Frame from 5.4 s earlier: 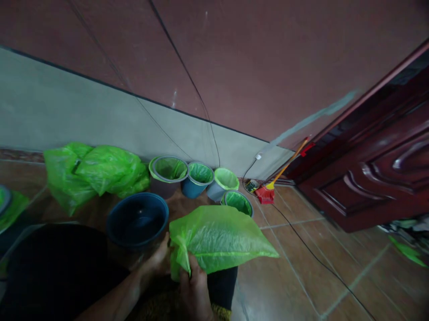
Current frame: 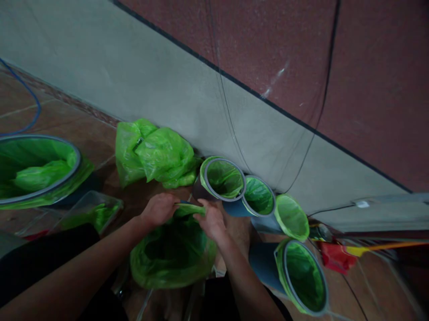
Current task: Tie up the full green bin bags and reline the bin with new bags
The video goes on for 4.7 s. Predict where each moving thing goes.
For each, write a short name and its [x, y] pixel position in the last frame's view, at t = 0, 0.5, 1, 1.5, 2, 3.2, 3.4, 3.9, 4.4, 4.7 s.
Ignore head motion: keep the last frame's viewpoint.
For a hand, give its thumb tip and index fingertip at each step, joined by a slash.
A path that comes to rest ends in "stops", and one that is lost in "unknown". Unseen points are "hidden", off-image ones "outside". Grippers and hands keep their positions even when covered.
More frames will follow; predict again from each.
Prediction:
green plastic bin bag: [174, 248] [173, 253] [175, 247] [177, 246] [177, 238] [178, 239] [178, 238] [177, 238] [174, 246] [172, 249]
left hand: [177, 205]/[176, 212] [183, 208]/[183, 213] [178, 203]/[180, 210] [169, 196]/[171, 200] [173, 200]/[177, 204] [174, 203]/[178, 206] [174, 204]/[178, 205] [167, 204]/[171, 192] [164, 204]/[165, 203] [164, 200]/[166, 205]
right hand: [196, 214]/[196, 204] [193, 210]/[188, 211] [198, 208]/[193, 211] [206, 219]/[206, 210] [198, 212]/[195, 212] [195, 212]/[192, 214] [195, 211]/[192, 212] [198, 212]/[194, 215] [200, 208]/[197, 213] [201, 210]/[200, 212]

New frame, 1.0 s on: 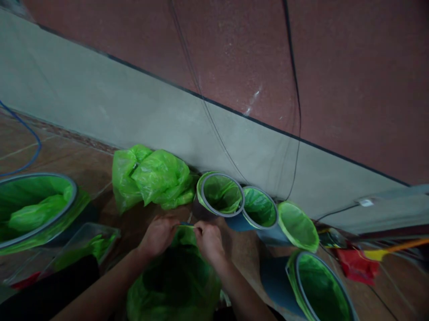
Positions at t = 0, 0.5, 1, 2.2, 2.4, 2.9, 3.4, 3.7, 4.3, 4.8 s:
green plastic bin bag: [176, 278] [178, 277] [178, 267] [178, 268] [179, 267] [178, 267] [175, 278] [174, 280] [179, 286] [178, 281]
left hand: [176, 228]/[178, 235] [167, 221]/[169, 224] [171, 224]/[176, 228] [173, 228]/[177, 230] [172, 228]/[177, 229] [165, 230]/[169, 216] [162, 230]/[164, 228] [162, 225]/[164, 230] [179, 228]/[178, 231] [175, 226]/[175, 229]
right hand: [197, 230]/[193, 234] [207, 241]/[207, 231] [198, 235]/[195, 234] [194, 235]/[192, 237] [194, 234]/[192, 235] [198, 235]/[194, 238] [199, 229]/[197, 235] [201, 231]/[201, 234] [196, 231]/[194, 237] [197, 242]/[198, 228]

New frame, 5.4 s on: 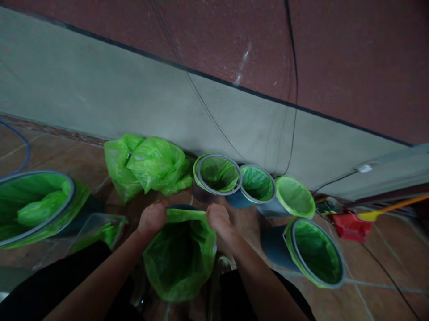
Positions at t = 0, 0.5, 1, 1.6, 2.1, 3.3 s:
left hand: [164, 209]/[167, 211] [180, 210]/[181, 213] [166, 209]/[167, 212] [167, 210]/[166, 213] [173, 211]/[169, 205] [181, 209]/[183, 209]
right hand: [210, 213]/[208, 216] [195, 211]/[194, 213] [210, 213]/[209, 215] unknown

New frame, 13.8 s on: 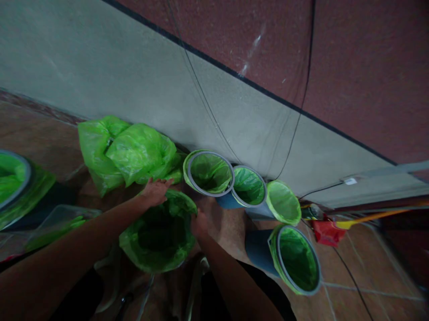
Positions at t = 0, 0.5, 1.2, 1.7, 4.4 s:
left hand: [165, 197]/[172, 182] [154, 192]/[154, 190] [159, 200]/[150, 202] unknown
right hand: [194, 214]/[192, 212] [192, 211]/[201, 202] [192, 207]/[191, 204] [183, 202]/[182, 199] [185, 212]/[193, 201]

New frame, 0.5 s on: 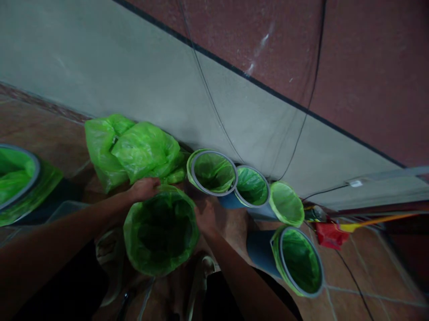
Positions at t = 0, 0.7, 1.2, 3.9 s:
left hand: [159, 190]/[158, 188] [163, 198]/[155, 200] unknown
right hand: [196, 209]/[205, 201] [195, 206]/[194, 203] [186, 200]/[185, 198] [188, 210]/[197, 200]

